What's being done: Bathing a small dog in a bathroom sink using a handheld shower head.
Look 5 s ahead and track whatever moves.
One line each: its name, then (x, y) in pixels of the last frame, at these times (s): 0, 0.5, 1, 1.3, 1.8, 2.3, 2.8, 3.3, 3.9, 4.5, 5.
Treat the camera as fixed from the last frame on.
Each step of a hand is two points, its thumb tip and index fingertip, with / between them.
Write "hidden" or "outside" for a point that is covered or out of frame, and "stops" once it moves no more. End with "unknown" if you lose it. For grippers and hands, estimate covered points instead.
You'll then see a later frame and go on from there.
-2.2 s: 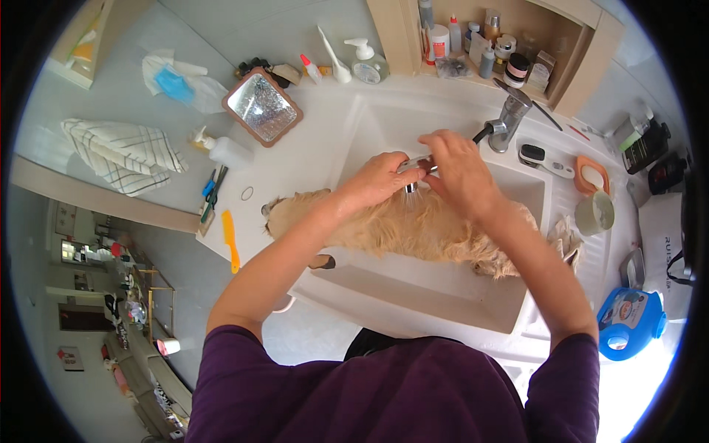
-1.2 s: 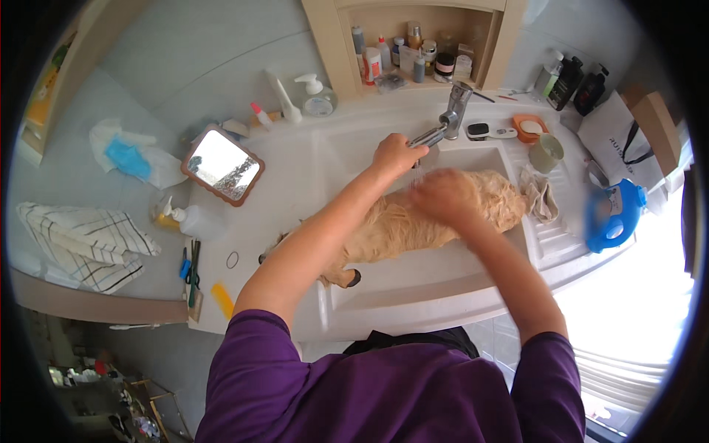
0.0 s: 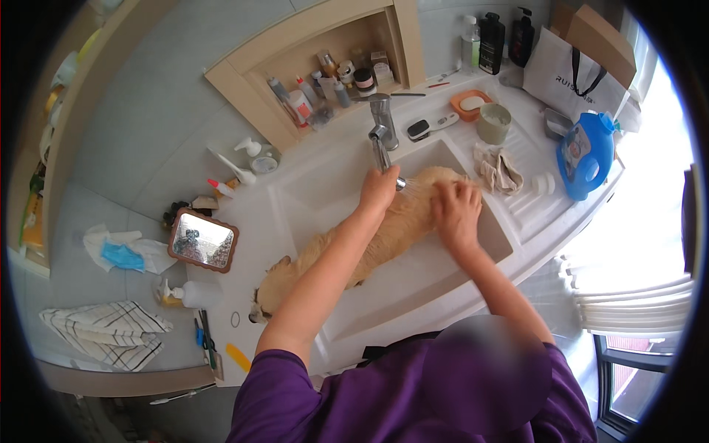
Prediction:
chrome faucet spray head: (383, 158) (368, 159) (365, 163) (371, 173) (367, 154) (374, 153) (374, 153) (376, 168) (392, 189) (398, 214) (388, 224)
left hand: (397, 165)/(394, 183) (377, 174)/(360, 183) (374, 169)/(357, 178) (373, 174)/(358, 177) (374, 171)/(361, 181) (386, 165)/(379, 179) (388, 166)/(381, 180) (386, 178)/(371, 178) (445, 216)/(434, 183) (390, 248)/(403, 251) (362, 232)/(384, 237)
right hand: (427, 206)/(429, 191) (411, 221)/(411, 209) (384, 204)/(387, 184) (412, 194)/(414, 174) (398, 199)/(404, 182) (406, 222)/(403, 203) (420, 191)/(408, 177) (382, 168)/(376, 166) (393, 184)/(388, 182) (396, 201)/(387, 203) (390, 214)/(379, 215)

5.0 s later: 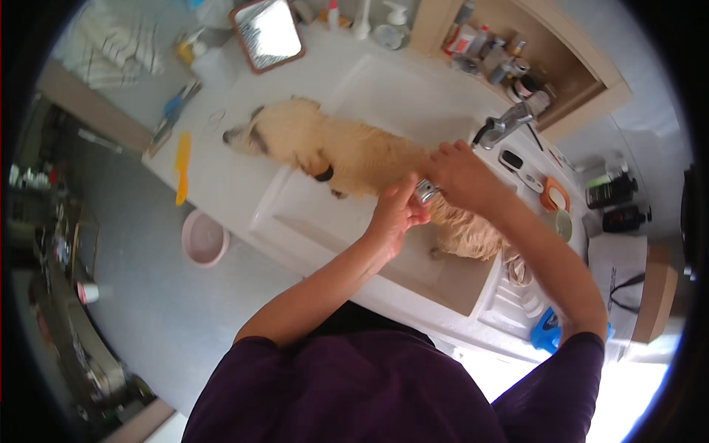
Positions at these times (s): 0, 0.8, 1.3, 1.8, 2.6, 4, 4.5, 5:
chrome faucet spray head: (429, 189) (410, 214) (422, 206) (413, 196) (400, 212) (481, 236) (457, 206) (475, 176)
left hand: (412, 171)/(417, 195) (360, 178)/(385, 165) (392, 174)/(410, 159) (392, 174)/(407, 160) (368, 167)/(389, 150) (467, 230)/(460, 217) (464, 214)/(460, 187) (479, 203)/(470, 195)
right hand: (439, 186)/(432, 176) (413, 231)/(413, 206) (427, 221)/(425, 201) (413, 217)/(411, 193) (408, 223)/(407, 198) (486, 222)/(482, 217) (463, 199)/(460, 186) (435, 233)/(461, 214)

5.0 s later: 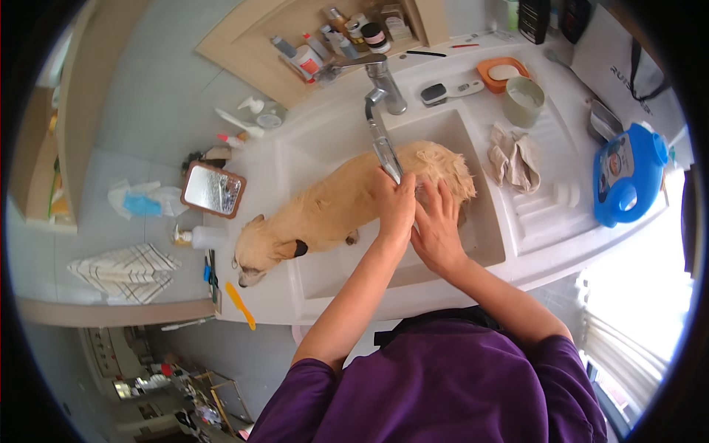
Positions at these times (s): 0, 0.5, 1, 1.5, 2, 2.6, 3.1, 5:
chrome faucet spray head: (387, 157) (381, 145) (385, 131) (383, 127) (392, 129) (385, 140) (376, 149) (381, 170)
left hand: (411, 172)/(402, 172) (405, 160)/(392, 155) (400, 144)/(376, 132) (403, 141)/(371, 127) (413, 131)/(386, 107) (406, 147)/(397, 133) (395, 156)/(391, 141) (395, 162)/(388, 156)
right hand: (412, 221)/(412, 191) (416, 178)/(416, 158) (409, 167)/(405, 150) (411, 147)/(407, 150) (428, 159)/(424, 160) (427, 188)/(432, 169) (422, 195)/(421, 173) (433, 189)/(441, 182)

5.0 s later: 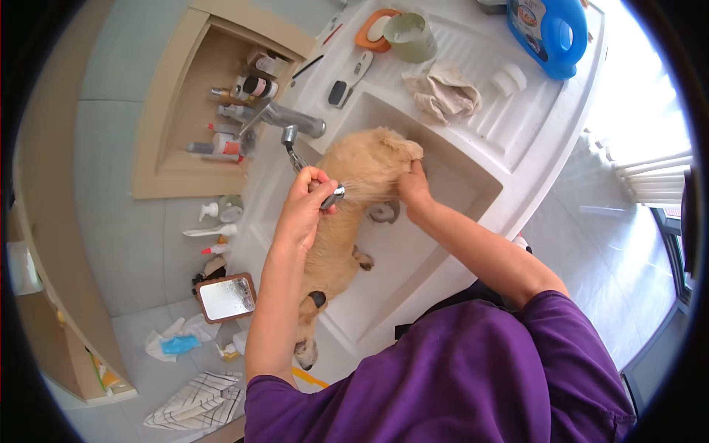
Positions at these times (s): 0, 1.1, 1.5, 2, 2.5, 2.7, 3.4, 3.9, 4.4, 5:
chrome faucet spray head: (327, 195) (324, 192) (319, 182) (310, 179) (307, 159) (307, 160) (298, 162) (297, 166) (298, 166) (304, 165)
small wet tan dog: (338, 224) (336, 229) (334, 230) (334, 230) (310, 233) (313, 234) (337, 214) (338, 216) (334, 217) (333, 214)
left hand: (333, 179)/(324, 179) (332, 179)/(326, 180) (328, 172)/(322, 172) (319, 166)/(317, 167) (317, 152)/(314, 149) (319, 155)/(314, 150) (310, 165)/(306, 156) (311, 167)/(307, 156) (309, 161)/(305, 154) (311, 158)/(309, 156)
right hand: (395, 173)/(399, 162) (387, 172)/(390, 164) (364, 184)/(355, 166) (336, 173)/(328, 151) (345, 168)/(339, 159) (358, 165)/(348, 164) (339, 168)/(333, 165) (350, 150)/(352, 151) (404, 164)/(400, 147) (415, 145)/(411, 118)

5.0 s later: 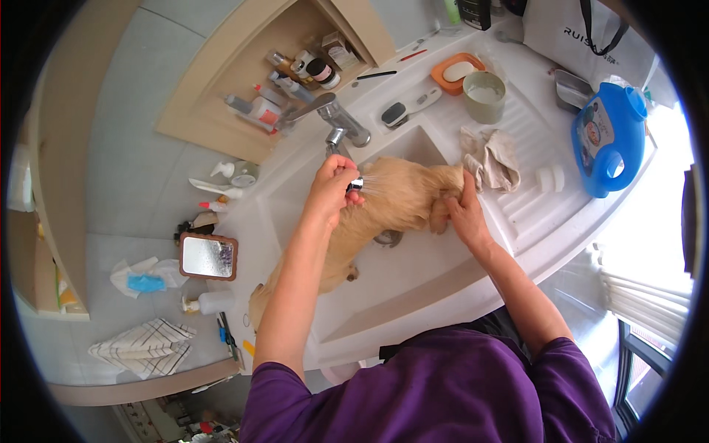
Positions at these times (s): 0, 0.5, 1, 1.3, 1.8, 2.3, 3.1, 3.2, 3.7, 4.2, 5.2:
chrome faucet spray head: (348, 176) (327, 169) (322, 164) (318, 163) (318, 165) (318, 165) (318, 165) (318, 165) (318, 165) (318, 165) (328, 155)
small wet tan dog: (350, 226) (337, 234) (325, 245) (325, 243) (346, 230) (352, 255) (329, 259) (330, 258) (329, 259) (330, 260) (340, 250)
left hand: (355, 170)/(353, 167) (343, 176)/(339, 161) (327, 170)/(323, 165) (314, 166)/(319, 164) (330, 194)/(343, 200) (327, 227)/(343, 231) (335, 190)/(335, 187) (337, 190)/(332, 182) (321, 190)/(323, 184) (310, 175)/(316, 171) (332, 162)/(314, 154)
right hand: (448, 197)/(454, 171) (407, 227)/(410, 195) (373, 191)/(383, 175) (432, 192)/(431, 185) (425, 172)/(431, 179) (388, 177)/(389, 177) (355, 193)/(354, 188) (356, 197)/(349, 186) (377, 207)/(377, 192) (390, 205)/(390, 195) (356, 157)/(359, 159)

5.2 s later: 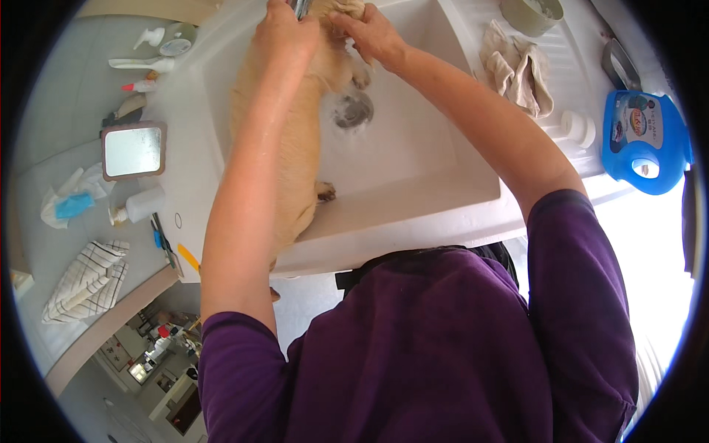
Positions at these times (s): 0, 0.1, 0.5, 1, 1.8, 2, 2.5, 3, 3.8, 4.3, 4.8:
chrome faucet spray head: (299, 8) (299, 12) (300, 39) (299, 34) (290, 27) (297, 24) (297, 33) (305, 35) (317, 34) (313, 32) (323, 30)
small wet tan dog: (294, 133) (297, 140) (298, 141) (292, 141) (235, 138) (241, 135) (250, 144) stops
left hand: (304, 16)/(279, 6) (308, 16)/(284, 10) (303, 4)/(297, 8) (304, 12)/(304, 17) (286, 36)/(313, 34) (287, 34)/(309, 30) (301, 37)/(310, 31) (334, 55)/(331, 59) (338, 64)/(337, 69) (340, 51)/(346, 66) (342, 91)/(359, 103)
right hand: (338, 17)/(339, 22) outside/(349, 8) (344, 26)/(345, 17) (333, 72)/(330, 61) (346, 107)/(335, 114) (342, 89)/(336, 92) (270, 38)/(306, 36) (284, 25)/(300, 34) (293, 24)/(319, 31) (294, 18)/(314, 26) (321, 52)/(322, 44)

